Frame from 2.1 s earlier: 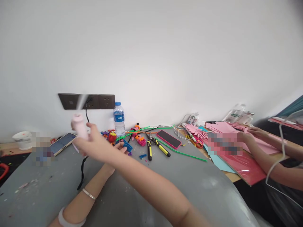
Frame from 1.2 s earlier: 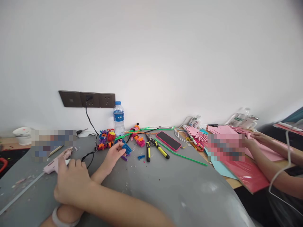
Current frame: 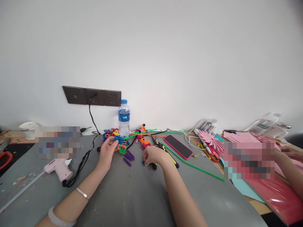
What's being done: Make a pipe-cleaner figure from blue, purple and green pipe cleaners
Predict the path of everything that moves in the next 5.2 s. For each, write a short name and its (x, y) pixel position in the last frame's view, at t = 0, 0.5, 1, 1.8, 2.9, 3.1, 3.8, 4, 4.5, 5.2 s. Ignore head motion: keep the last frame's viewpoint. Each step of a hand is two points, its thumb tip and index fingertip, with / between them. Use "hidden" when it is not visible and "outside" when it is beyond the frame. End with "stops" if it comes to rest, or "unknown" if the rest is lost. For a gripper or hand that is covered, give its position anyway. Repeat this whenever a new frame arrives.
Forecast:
blue and green pipe-cleaner figure: (122, 144) (122, 144) (122, 145) (123, 145) (126, 147) (127, 149) (123, 145) stops
short blue pipe-cleaner piece: (143, 163) (136, 156) (133, 145) (133, 142) (135, 138) (136, 137) (134, 136) (133, 138) (129, 141) hidden
left hand: (118, 140)/(116, 142) (120, 141)/(117, 142) (121, 142)/(119, 143) (121, 143)/(120, 143) (126, 147)/(124, 148) (128, 148)/(125, 149) (125, 144)/(122, 146) stops
right hand: (147, 167)/(147, 163) (136, 157)/(136, 158) (135, 147)/(135, 147) (134, 143)/(133, 144) (135, 139)/(137, 139) (136, 138)/(138, 138) (135, 137)/(137, 139) (133, 138)/(135, 140) (130, 141)/(130, 142) (129, 143)/(129, 144)

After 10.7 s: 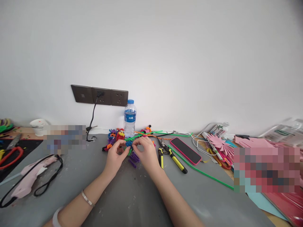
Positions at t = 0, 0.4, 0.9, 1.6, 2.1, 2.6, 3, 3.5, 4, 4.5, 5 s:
right hand: (135, 144)/(134, 147) (135, 144)/(134, 148) (142, 139)/(140, 140) (136, 144)/(135, 147) stops

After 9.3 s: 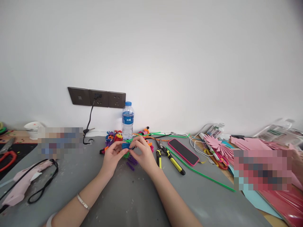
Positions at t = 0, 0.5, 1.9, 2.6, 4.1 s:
right hand: (131, 149)/(131, 150) (150, 134)/(151, 140) (132, 150)/(130, 145) (130, 150)/(130, 146) (131, 149)/(130, 144)

